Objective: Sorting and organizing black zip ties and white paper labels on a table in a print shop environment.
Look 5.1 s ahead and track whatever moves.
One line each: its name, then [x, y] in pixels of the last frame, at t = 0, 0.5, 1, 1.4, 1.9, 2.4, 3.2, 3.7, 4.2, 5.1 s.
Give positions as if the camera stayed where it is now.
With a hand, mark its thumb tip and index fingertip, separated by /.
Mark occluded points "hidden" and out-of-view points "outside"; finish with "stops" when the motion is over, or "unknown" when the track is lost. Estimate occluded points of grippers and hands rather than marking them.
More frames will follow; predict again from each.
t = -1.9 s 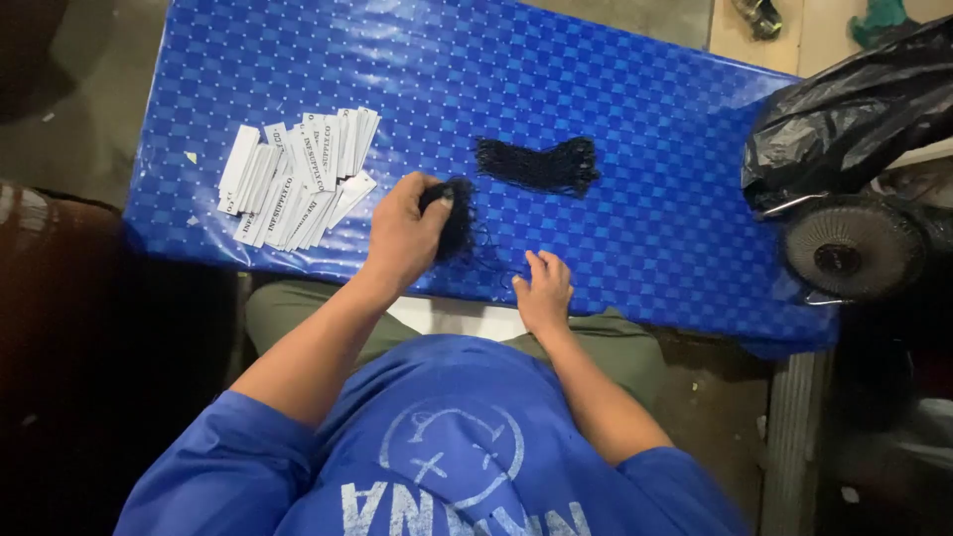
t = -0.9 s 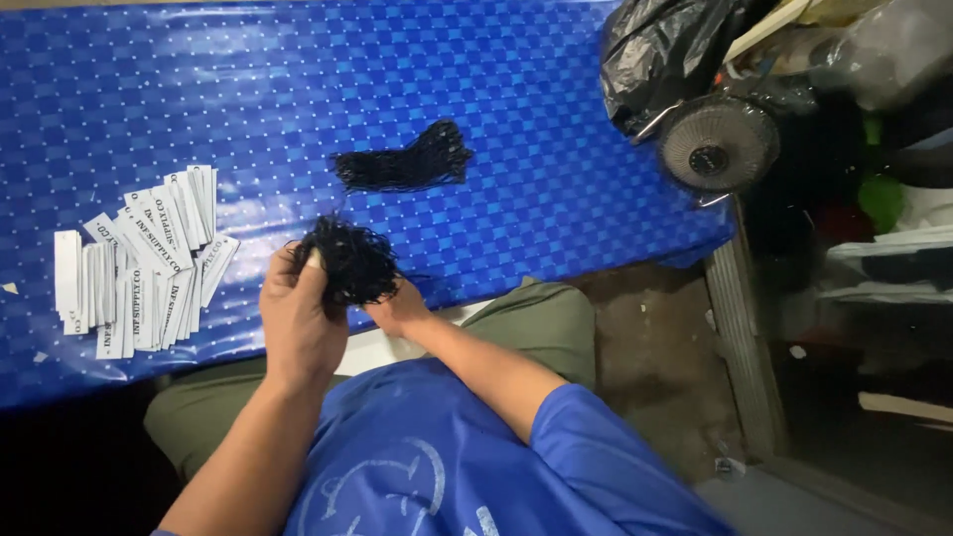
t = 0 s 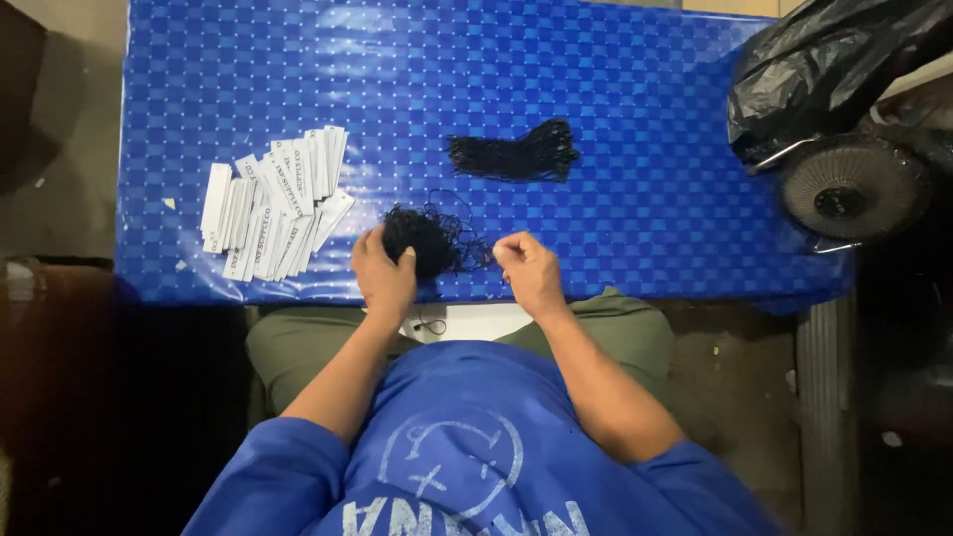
thin black string tie: [484, 252] [496, 254] [499, 259] [482, 253] [460, 246] [513, 209] [512, 195] hidden hidden hidden
thin black string tie: hidden hidden hidden hidden hidden hidden hidden hidden [493, 256] [514, 243]
left hand: [409, 253]/[381, 229] [406, 259]/[405, 254] [436, 297]/[435, 301] [455, 274]/[447, 277] [410, 212]/[411, 223] [459, 194]/[461, 203] [503, 237]/[506, 204] [440, 218]/[444, 204] [440, 279]/[438, 245] [432, 280]/[429, 251]
right hand: [499, 249]/[500, 251] [525, 248]/[522, 245] [525, 252]/[522, 250] [458, 290]/[454, 246] [512, 279]/[503, 276] [563, 215]/[561, 212] [541, 219]/[542, 196] [520, 248]/[516, 242] [510, 260]/[515, 268] [563, 230]/[561, 219]

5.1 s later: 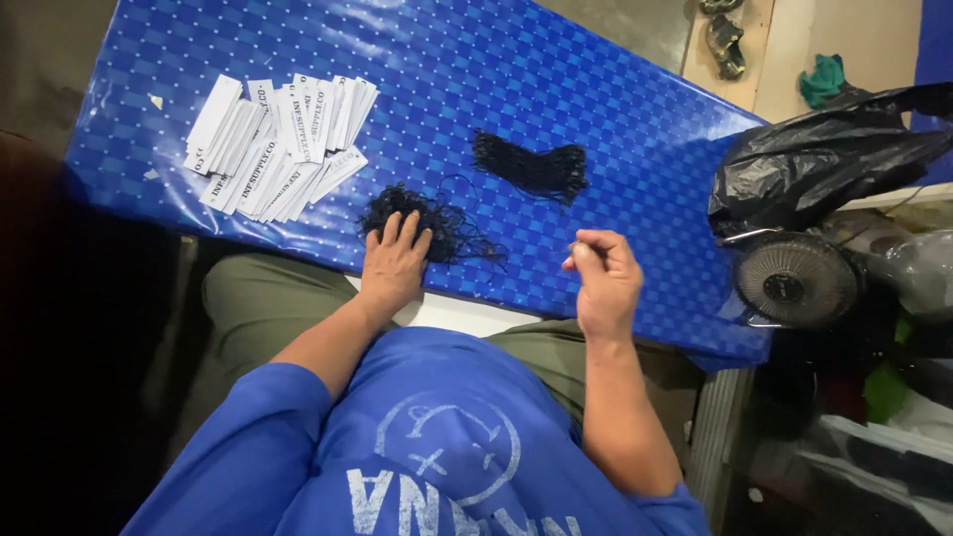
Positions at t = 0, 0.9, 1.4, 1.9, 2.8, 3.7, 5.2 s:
thin black string tie: [529, 247] [520, 237] [504, 255] [511, 205] [522, 207] [517, 202] hidden
left hand: [422, 263]/[427, 233] [474, 225]/[466, 220] [455, 240]/[446, 243] [460, 191]/[454, 189] [483, 230]/[476, 194] [496, 239]/[500, 204] [416, 231]/[408, 192]
right hand: [578, 248]/[580, 237] [571, 253]/[570, 245] [547, 277]/[548, 273] [553, 228]/[556, 226] [555, 247]/[564, 225] [537, 236]/[551, 213] [490, 204]/[491, 205]

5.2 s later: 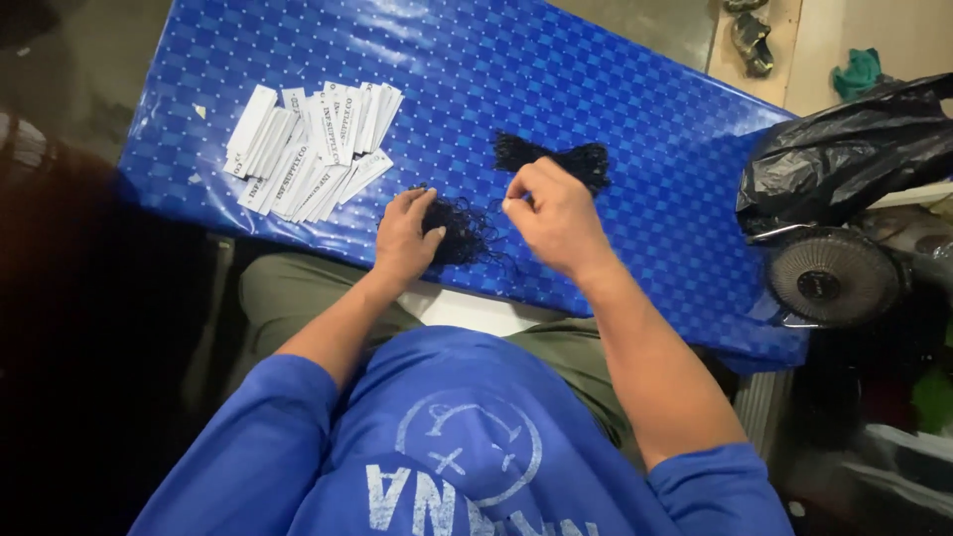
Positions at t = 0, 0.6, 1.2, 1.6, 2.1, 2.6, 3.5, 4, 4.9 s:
thin black string tie: [488, 207] [513, 196] [561, 272] [583, 283] [573, 263] [552, 246] [539, 258] [550, 264] [535, 207]
left hand: [440, 233]/[433, 194] [488, 214]/[495, 213] [548, 274]/[550, 278] [558, 293]/[562, 296] [505, 249]/[508, 255] [476, 223]/[477, 218] [499, 242]/[503, 229] [545, 282]/[548, 269] [484, 196]/[484, 181]
right hand: [512, 201]/[513, 201] [548, 171]/[538, 156] [577, 265]/[579, 257] [612, 287]/[616, 277] [642, 269]/[648, 260] [620, 272]/[624, 263] [571, 274]/[563, 259] [564, 259]/[557, 245] [580, 234]/[586, 227]

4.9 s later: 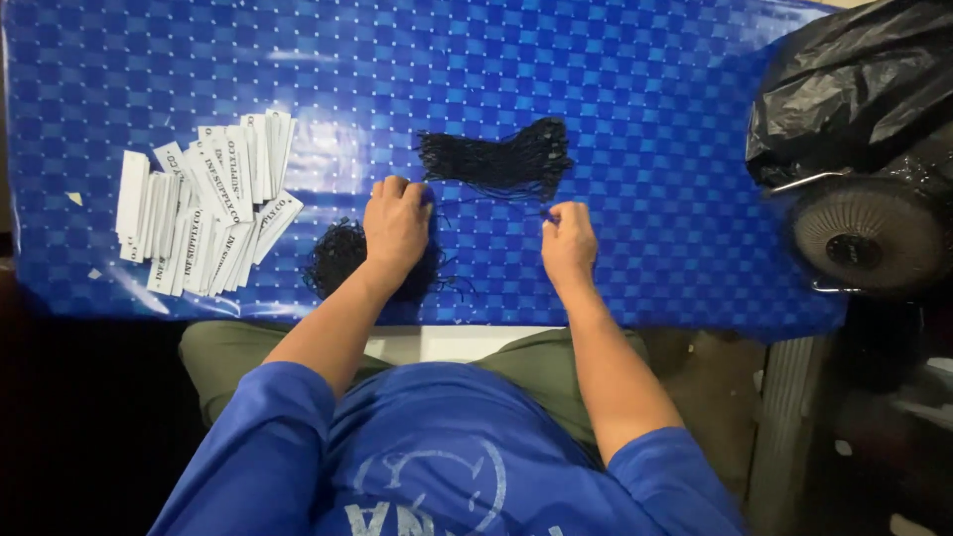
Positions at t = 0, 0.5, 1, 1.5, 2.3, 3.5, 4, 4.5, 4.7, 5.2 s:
thin black string tie: hidden hidden hidden hidden hidden [460, 278] [467, 287] [478, 250] [480, 249] [490, 257]
left hand: [427, 207]/[420, 193] [452, 251]/[437, 212] [456, 231]/[435, 181] [415, 284]/[411, 254] [455, 247]/[457, 212] [417, 315]/[414, 268] [419, 303]/[411, 270] [422, 258]/[424, 251] [417, 260]/[419, 251] [408, 262]/[410, 258]
right hand: [552, 224]/[555, 217] [533, 242]/[544, 218] [535, 238]/[552, 206] [461, 271]/[462, 266] [504, 247]/[514, 213] [480, 279]/[484, 285] [503, 284]/[497, 277] [535, 254]/[530, 245] [546, 253]/[544, 245] [577, 257]/[576, 253]

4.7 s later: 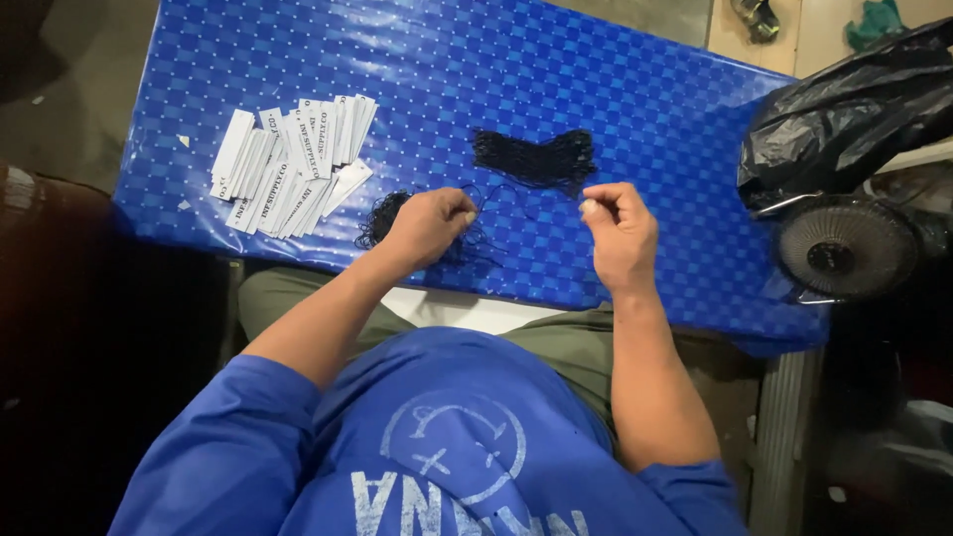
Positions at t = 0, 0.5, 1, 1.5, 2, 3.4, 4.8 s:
thin black string tie: [529, 205] [546, 196] [515, 193] [496, 186] [499, 140] [528, 215] [509, 239]
left hand: [470, 218]/[472, 213] [472, 204]/[473, 202] [455, 214]/[455, 211] [454, 237]/[446, 188] [474, 228]/[465, 185] [471, 230]/[490, 216] [475, 238]/[483, 254]
right hand: [587, 203]/[587, 195] [620, 190]/[620, 184] [586, 190]/[582, 183] [523, 134]/[514, 128] [536, 112]/[528, 107] [577, 229]/[568, 214] [548, 240]/[546, 229]

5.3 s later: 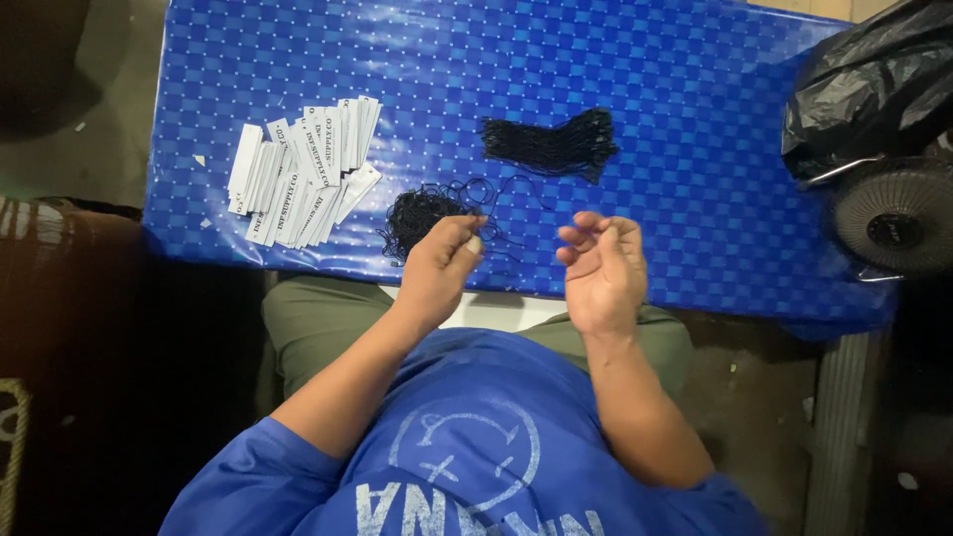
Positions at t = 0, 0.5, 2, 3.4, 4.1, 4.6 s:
thin black string tie: [529, 225] [559, 221] hidden hidden hidden hidden
left hand: [475, 241]/[480, 247] [467, 238]/[480, 245] [494, 224]/[491, 217] [475, 185]/[470, 192] [461, 185]/[461, 188] [456, 187]/[460, 189]
right hand: [614, 227]/[607, 227] [644, 224]/[642, 222] [523, 233]/[527, 238] [583, 210]/[582, 207] [575, 217]/[573, 212] [567, 225]/[568, 207]

